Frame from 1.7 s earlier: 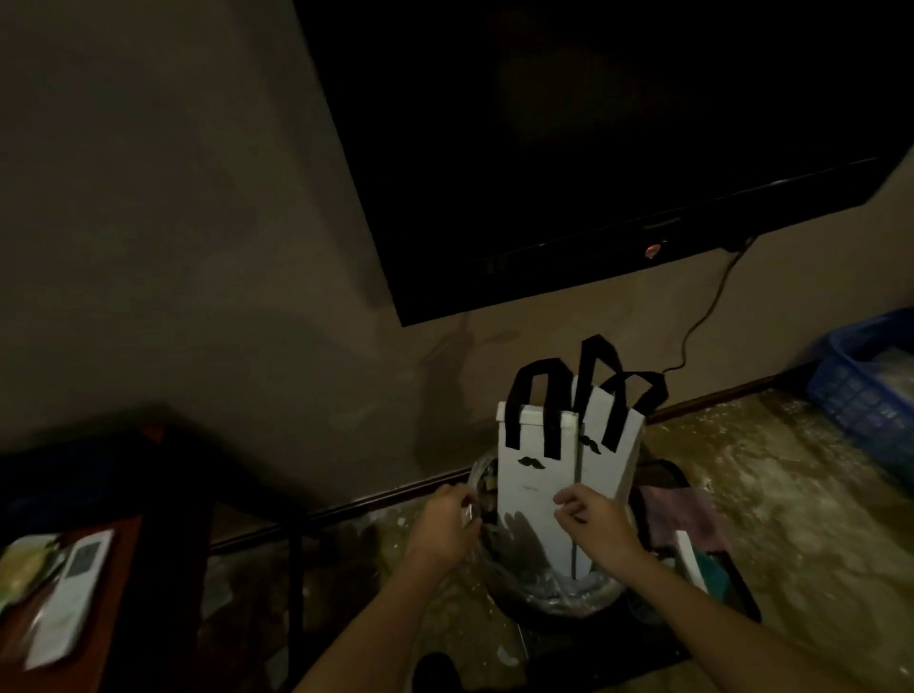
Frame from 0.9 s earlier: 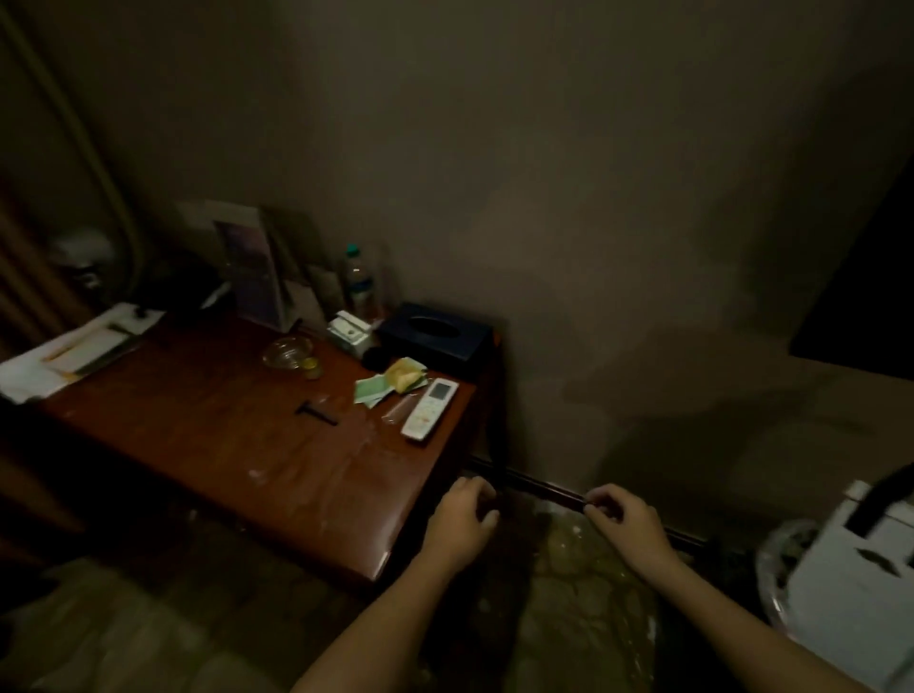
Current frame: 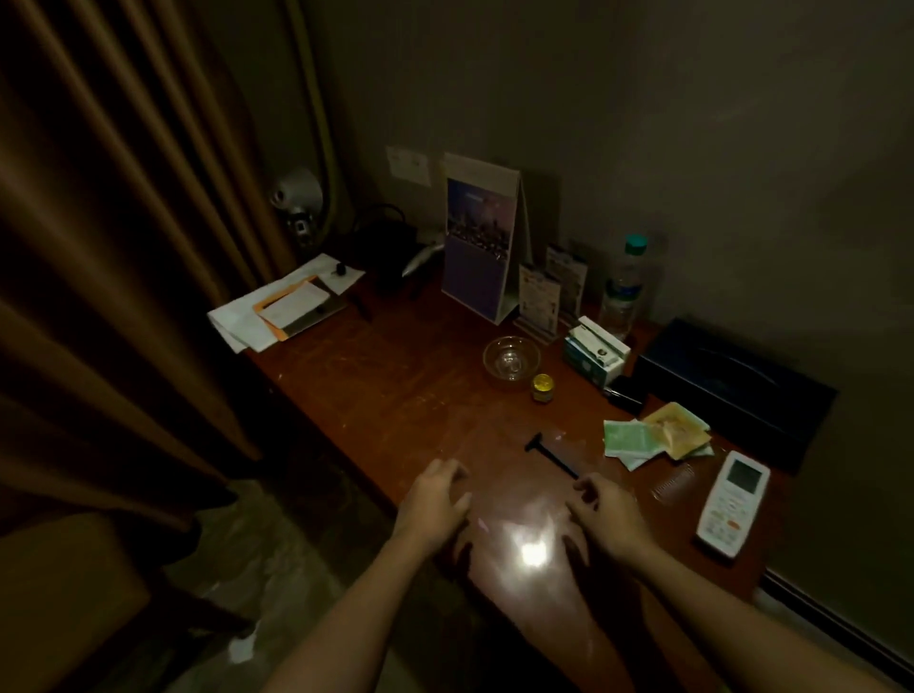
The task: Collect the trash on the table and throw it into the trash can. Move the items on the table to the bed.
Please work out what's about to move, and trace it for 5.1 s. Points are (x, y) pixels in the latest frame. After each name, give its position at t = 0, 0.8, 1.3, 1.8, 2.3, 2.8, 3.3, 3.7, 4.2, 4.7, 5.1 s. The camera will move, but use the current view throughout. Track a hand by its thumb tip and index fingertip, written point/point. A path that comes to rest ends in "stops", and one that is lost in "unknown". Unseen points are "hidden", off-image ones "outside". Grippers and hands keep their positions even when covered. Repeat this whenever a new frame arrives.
glass ashtray: (511, 359) (511, 359) (510, 361) (512, 367) (548, 390) (549, 390) (549, 390) (542, 388) (525, 395) (335, 449) outside
black razor: (553, 457) (547, 408) hidden hidden hidden hidden hidden hidden hidden hidden hidden
small yellow-lidded jar: (543, 387) (543, 387) (539, 390) (576, 417) (646, 435) (634, 435) (611, 437) (611, 448) (606, 432) (417, 442) (94, 630)
bunch of yellow and green sachets: (677, 430) (677, 430) (677, 430) (677, 430) (674, 420) (646, 427) (629, 430) (633, 440) (615, 418) (421, 425) (104, 600)
left hand: (471, 488)/(468, 468) (508, 386)/(512, 323) (497, 387)/(529, 344) (514, 402)/(528, 343) (550, 426)/(559, 361) (551, 428)/(559, 363) (550, 428)/(561, 362) (547, 428)/(551, 362) (540, 433)/(525, 361) (370, 475)/(318, 411) outside
right hand: (570, 497)/(575, 485) (549, 401)/(550, 404) (520, 391)/(550, 368) (561, 405)/(582, 401) (616, 430)/(668, 402) (603, 421)/(667, 404) (587, 419)/(639, 410) (589, 429)/(642, 423) (577, 423)/(618, 404) (388, 453)/(414, 412) (36, 676)/(80, 587)

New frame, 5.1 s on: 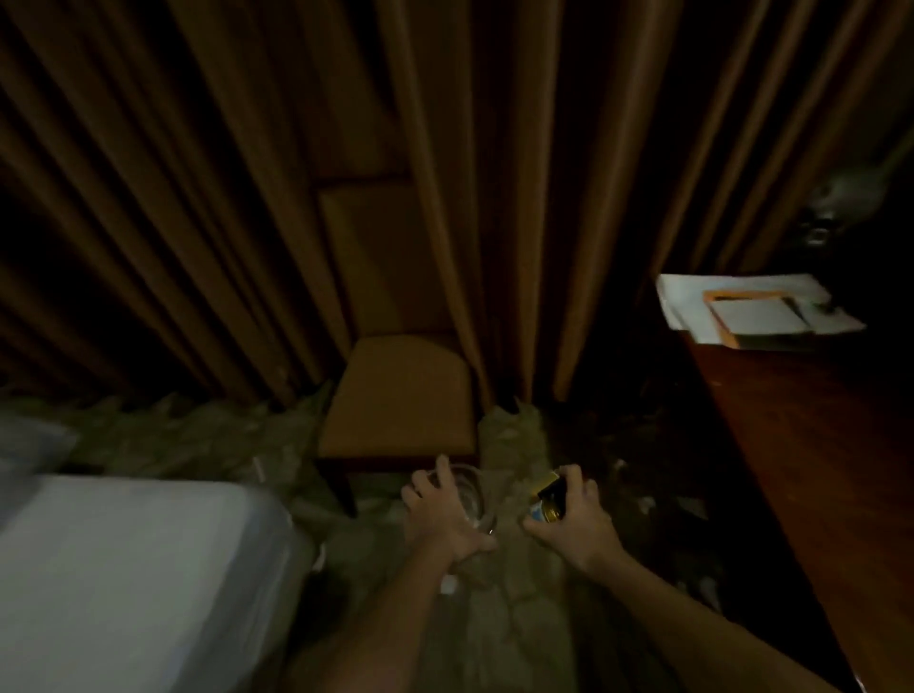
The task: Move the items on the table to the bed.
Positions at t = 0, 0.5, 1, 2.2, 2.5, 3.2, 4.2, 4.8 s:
glass ashtray: (460, 499) (115, 632) outside outside outside hidden hidden hidden
small yellow-lidded jar: (546, 510) (255, 558) (80, 659) outside outside hidden hidden hidden
bunch of yellow and green sachets: (547, 486) (252, 537) (81, 652) (12, 669) (12, 669) (12, 669) hidden hidden
left hand: (496, 537)/(439, 452) (192, 623)/(99, 617) outside outside outside (246, 454)/(233, 415) (601, 339)/(613, 317) (731, 319)/(720, 303)
right hand: (517, 516)/(554, 470) (227, 582)/(242, 533) outside/(54, 645) outside outside (268, 445)/(290, 414) (635, 373)/(670, 374) (779, 390)/(810, 398)

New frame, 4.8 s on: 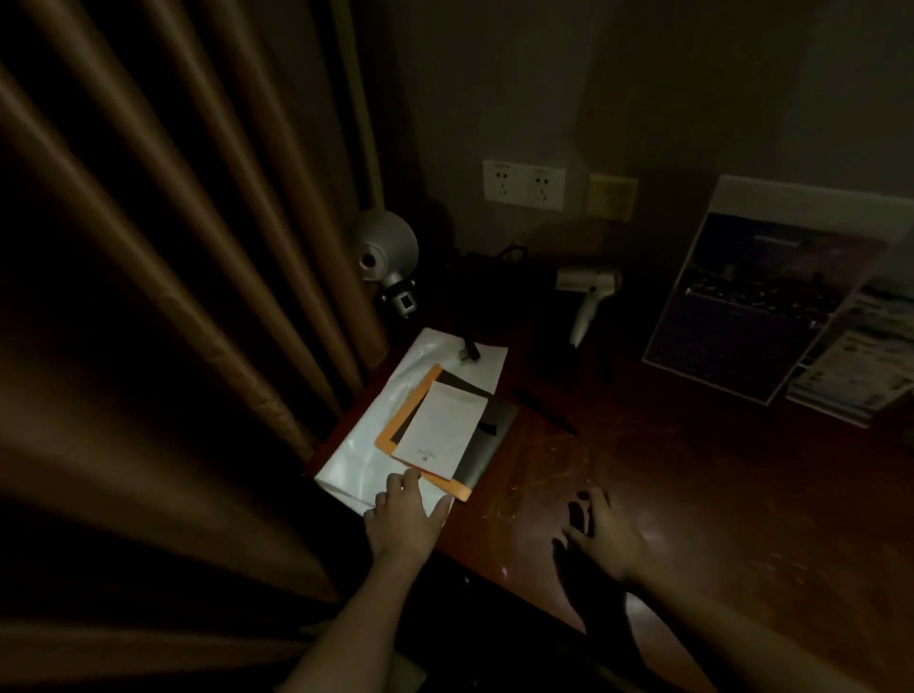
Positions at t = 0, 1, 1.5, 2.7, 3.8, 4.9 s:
black pens: (547, 412) (600, 360) (602, 364) (525, 450) hidden (543, 435)
silver hair dryer: (590, 290) (590, 290) (590, 290) (590, 290) (592, 288) (545, 397)
left hand: (450, 489)/(416, 467) (469, 432)/(425, 374) (472, 431)/(427, 374) (438, 421)/(406, 389) (441, 402)/(409, 373) (439, 395)/(427, 359)
right hand: (561, 521)/(576, 490) (572, 412)/(580, 388) (596, 363)/(622, 363) (509, 471)/(516, 463) (537, 332)/(591, 321) (503, 452)/(541, 456)

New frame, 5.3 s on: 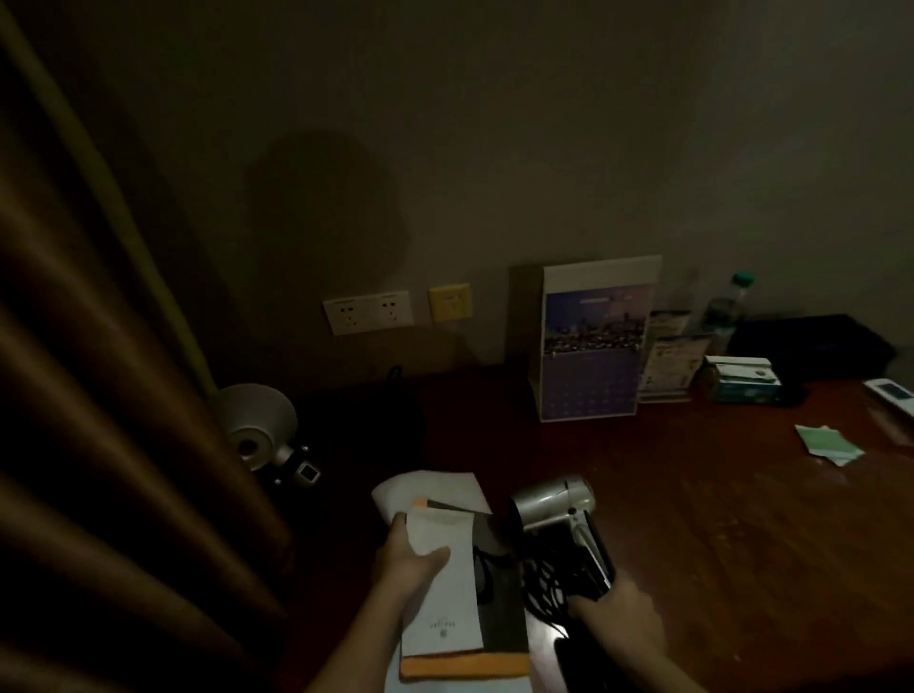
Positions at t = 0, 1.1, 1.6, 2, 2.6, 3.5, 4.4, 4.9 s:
stack of papers and booklets: (451, 583) outside outside hidden hidden hidden hidden hidden
black pens: (600, 553) outside hidden hidden hidden hidden hidden hidden
silver hair dryer: (561, 510) outside hidden hidden hidden hidden hidden hidden
left hand: (448, 549)/(419, 517) outside outside unknown
right hand: (575, 597)/(594, 588) outside unknown

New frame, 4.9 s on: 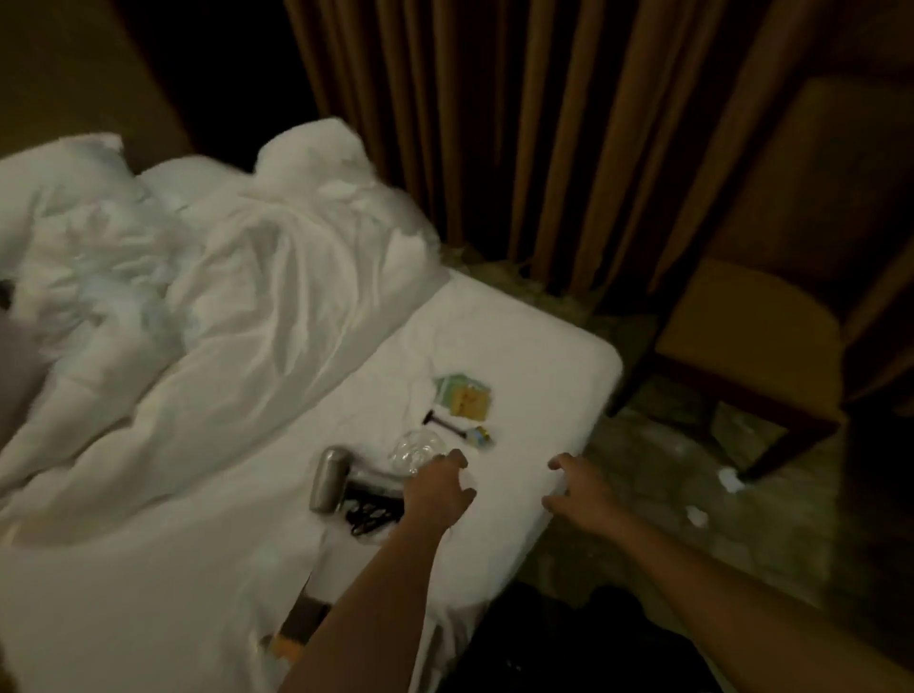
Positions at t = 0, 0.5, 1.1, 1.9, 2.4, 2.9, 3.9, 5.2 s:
left hand: (474, 488)/(464, 464) (799, 457)/(783, 430) outside outside outside outside outside outside
right hand: (538, 502)/(549, 470) (886, 522)/(901, 496) outside outside outside outside outside outside

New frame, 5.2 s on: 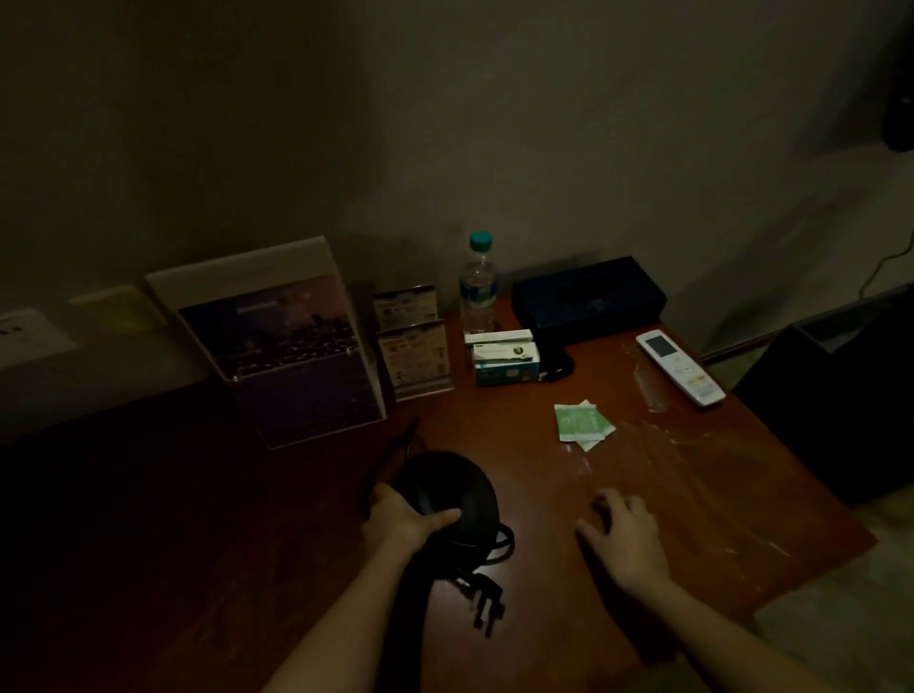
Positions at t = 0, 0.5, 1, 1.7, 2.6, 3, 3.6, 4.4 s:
green sachets: (583, 424) (577, 424) (564, 387) (584, 405) (589, 420) (587, 473) (659, 626) outside
black kettle base with cord: (444, 507) (503, 458) (503, 457) (504, 453) (502, 452) (507, 475) (544, 605) outside
black USB charger: (556, 363) (556, 363) (555, 361) (593, 390) (608, 410) (609, 462) (699, 630) outside
clear plastic comb: (647, 381) (647, 381) (647, 381) (647, 381) (616, 387) (614, 429) (720, 584) outside
left hand: (459, 507)/(391, 491) (508, 473)/(460, 449) (507, 470)/(462, 445) (506, 464)/(465, 443) (510, 463)/(460, 442) (518, 483)/(463, 470) (552, 610)/(521, 574) outside
right hand: (576, 513)/(591, 490) (572, 421)/(601, 399) (565, 391)/(564, 357) (576, 411)/(597, 380) (578, 431)/(604, 406) (575, 488)/(602, 456) (631, 648)/(688, 632) outside

